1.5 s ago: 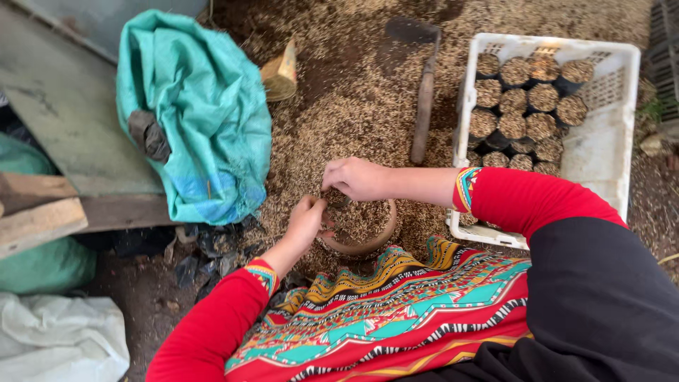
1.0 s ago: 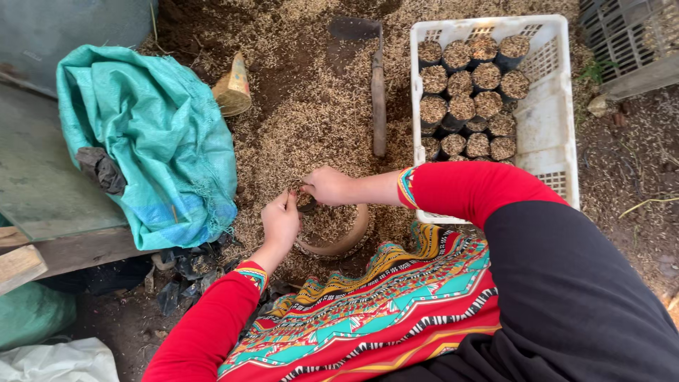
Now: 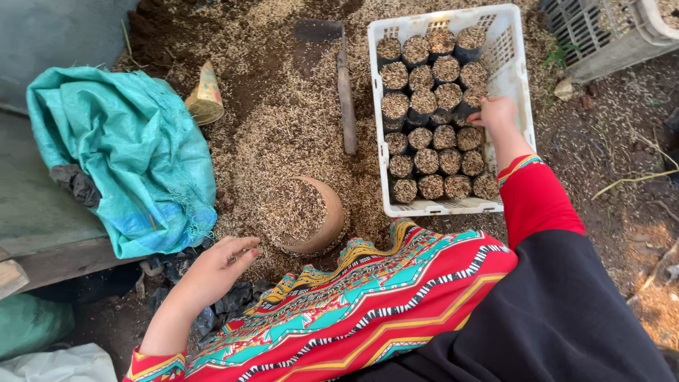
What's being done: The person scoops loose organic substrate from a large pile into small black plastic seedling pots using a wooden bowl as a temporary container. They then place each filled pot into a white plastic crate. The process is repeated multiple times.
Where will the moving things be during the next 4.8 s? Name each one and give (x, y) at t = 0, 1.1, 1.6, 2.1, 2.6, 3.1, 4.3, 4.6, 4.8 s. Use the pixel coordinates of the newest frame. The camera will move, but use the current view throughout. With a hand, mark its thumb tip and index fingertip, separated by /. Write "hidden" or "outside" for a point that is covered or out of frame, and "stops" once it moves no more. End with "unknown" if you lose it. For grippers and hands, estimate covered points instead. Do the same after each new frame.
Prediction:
small black plastic seedling pot: (473, 101) hidden hidden hidden (479, 79) stops
small black plastic seedling pot: hidden hidden (140, 339) (166, 282) (230, 193) (268, 176) (263, 176) (268, 174) (273, 173)
left hand: (255, 255)/(259, 239) (202, 336)/(205, 340) (161, 345)/(137, 348) (143, 284)/(148, 287) (203, 185)/(206, 194) (246, 174)/(243, 175) (255, 184)/(258, 173) (269, 186)/(266, 173) (268, 183)/(270, 175)
right hand: (481, 94)/(480, 101) (403, 165)/(397, 152) (406, 200)/(398, 184) (278, 255)/(272, 243) (220, 196)/(236, 181) (269, 158)/(262, 161) (266, 150)/(273, 128) (280, 157)/(273, 138) (274, 153)/(266, 141)

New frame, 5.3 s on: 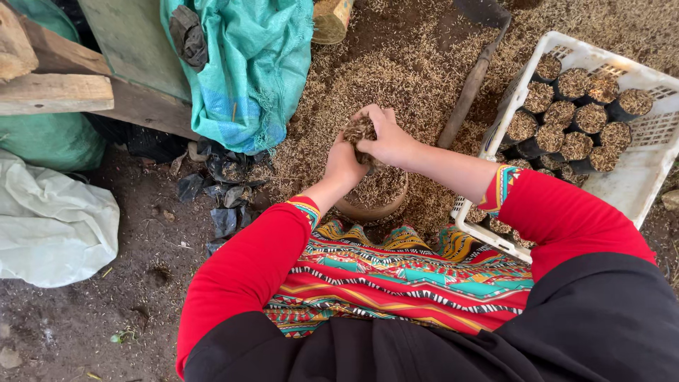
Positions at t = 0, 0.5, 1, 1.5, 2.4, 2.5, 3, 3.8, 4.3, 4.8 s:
small black plastic seedling pot: (364, 155) (370, 153) (373, 149) (371, 154) (370, 150) (371, 152) (368, 157) (360, 152) (371, 153) (378, 161)
left hand: (368, 163)/(364, 148) (362, 157)/(364, 151) (359, 154)/(368, 145) (356, 153)/(365, 145) (358, 155)/(364, 148) (362, 154)/(364, 151) (354, 152)/(363, 140) (352, 151)/(358, 140) (355, 157)/(359, 147) (362, 163)/(364, 161)
right hand: (360, 147)/(357, 117) (391, 154)/(380, 148) (379, 130)/(395, 118) (372, 115)/(373, 109) (407, 126)/(411, 123) (391, 125)/(406, 122) (381, 122)/(378, 114) (372, 160)/(364, 154) (393, 147)/(378, 135) (395, 188)/(384, 175)

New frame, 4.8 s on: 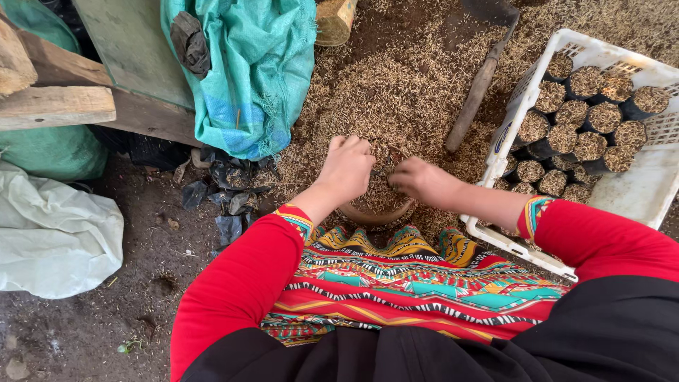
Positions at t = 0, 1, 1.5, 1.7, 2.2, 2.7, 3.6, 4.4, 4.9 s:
small black plastic seedling pot: (383, 166) (372, 163) (365, 164) (369, 169) stops
left hand: (366, 168)/(368, 166) (359, 160)/(350, 168) (358, 163)/(357, 176) (360, 159)/(356, 177) (360, 154)/(347, 162) (361, 167)/(361, 180) (358, 156)/(353, 167) (358, 147)/(346, 155) (359, 154)/(348, 162)
right hand: (400, 193)/(389, 179) (380, 158)/(368, 153) (382, 173)/(367, 165) (395, 176)/(377, 166) (397, 207)/(370, 196) (388, 166)/(376, 155) (379, 160)/(365, 153) (376, 204)/(366, 194) (389, 190)/(383, 185)

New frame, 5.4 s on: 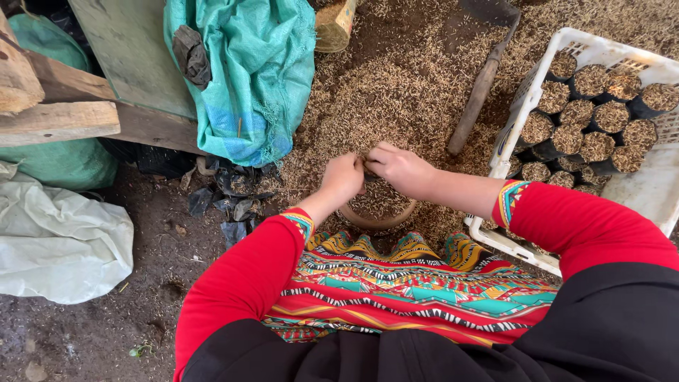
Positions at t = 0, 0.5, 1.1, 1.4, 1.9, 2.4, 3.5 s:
small black plastic seedling pot: (369, 168) (374, 167) (370, 167) (376, 161) (372, 164) (374, 161) (520, 165)
left hand: (359, 161)/(361, 171) (361, 157)/(357, 163) (362, 154)/(358, 160) (368, 151)/(360, 147) (366, 150)/(361, 151) (364, 151)/(363, 149) (398, 168)/(400, 161)
right hand: (384, 174)/(368, 165) (386, 164)/(367, 156) (390, 176)/(373, 167) (389, 160)/(375, 150) (392, 173)/(379, 165) (375, 151)/(377, 148) (537, 163)/(535, 165)

